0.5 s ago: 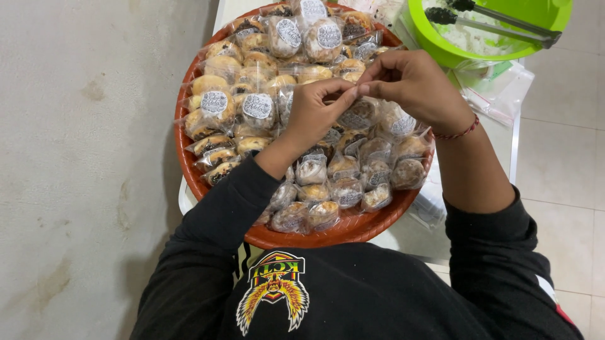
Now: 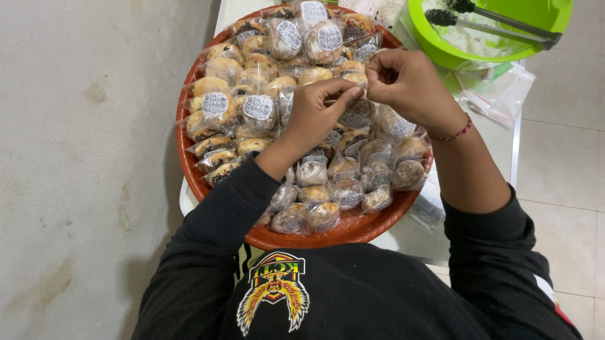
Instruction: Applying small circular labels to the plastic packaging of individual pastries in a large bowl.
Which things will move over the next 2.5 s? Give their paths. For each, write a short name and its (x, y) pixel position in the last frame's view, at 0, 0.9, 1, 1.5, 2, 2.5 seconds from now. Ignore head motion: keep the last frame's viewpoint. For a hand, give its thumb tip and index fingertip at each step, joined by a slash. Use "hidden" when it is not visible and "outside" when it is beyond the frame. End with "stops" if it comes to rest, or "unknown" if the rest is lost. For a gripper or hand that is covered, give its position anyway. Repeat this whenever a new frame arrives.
pastry in clear labeled bag: (357, 110) (343, 90) (344, 90) (344, 91) (344, 92) (348, 95)
thin clear plastic backing strip: hidden (449, 76) (446, 77) (436, 92) (449, 100) hidden
left hand: (359, 93)/(363, 88) (322, 67)/(330, 66) (323, 68)/(331, 67) (325, 68)/(333, 69) (326, 68)/(335, 71) (331, 72)/(339, 71)
right hand: (370, 90)/(377, 92) (473, 67)/(470, 66) (467, 72)/(464, 69) (453, 87)/(450, 91) (477, 106)/(467, 116) (392, 89)/(396, 84)

